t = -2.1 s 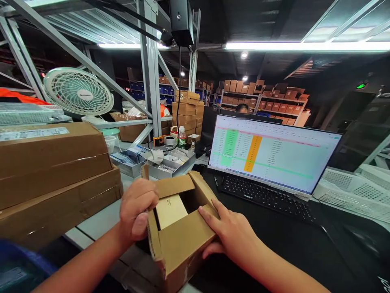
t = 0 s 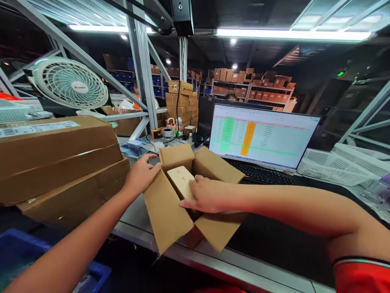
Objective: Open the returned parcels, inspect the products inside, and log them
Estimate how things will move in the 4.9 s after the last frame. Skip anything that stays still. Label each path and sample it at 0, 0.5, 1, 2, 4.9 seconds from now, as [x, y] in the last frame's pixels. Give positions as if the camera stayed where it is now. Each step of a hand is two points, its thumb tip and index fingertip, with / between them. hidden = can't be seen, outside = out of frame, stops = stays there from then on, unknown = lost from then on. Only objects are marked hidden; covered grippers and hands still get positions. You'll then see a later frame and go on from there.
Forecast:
brown cardboard shipping box: [190, 199] [168, 184] [164, 179] stops
cream product box: [183, 183] [212, 123] [257, 179] [254, 202] [251, 194]
left hand: [162, 164]/[158, 157] [138, 153]/[135, 153] unknown
right hand: [180, 205]/[193, 187] [234, 145]/[238, 126] [274, 189]/[270, 175] [285, 188]/[283, 184] [339, 200]/[347, 196]

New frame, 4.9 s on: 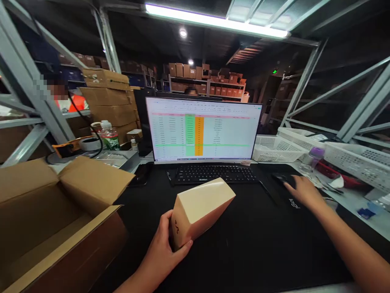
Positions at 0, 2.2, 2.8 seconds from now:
cream product box: [202, 210] hidden [212, 241]
right hand: [287, 184]/[293, 177] [243, 178]/[241, 177] [231, 171]/[231, 166]

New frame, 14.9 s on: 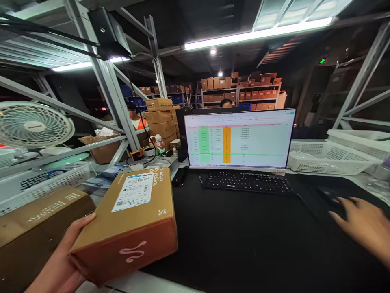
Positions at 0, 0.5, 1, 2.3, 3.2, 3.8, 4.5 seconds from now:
brown parcel with white swirl logo and label: [129, 221] [154, 219] [178, 216] [176, 214] [175, 213] [179, 214] [178, 220]
black utility knife: [304, 203] [299, 197] [284, 185] [214, 173] [203, 173] [209, 174] [211, 175]

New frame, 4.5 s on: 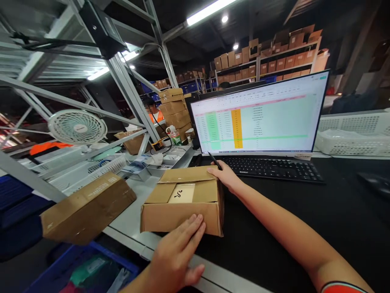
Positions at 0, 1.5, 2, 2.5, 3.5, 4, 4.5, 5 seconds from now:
brown parcel with white swirl logo and label: [184, 202] hidden hidden [175, 197] stops
black utility knife: [215, 161] [244, 153] [175, 224] [197, 190] [361, 177] [334, 179] stops
right hand: [207, 168]/[210, 165] [243, 156]/[235, 151] [195, 223]/[182, 212] [208, 192]/[202, 183] [368, 185]/[367, 185] [299, 173]/[297, 170] [292, 177]/[294, 176] [287, 176]/[288, 169]

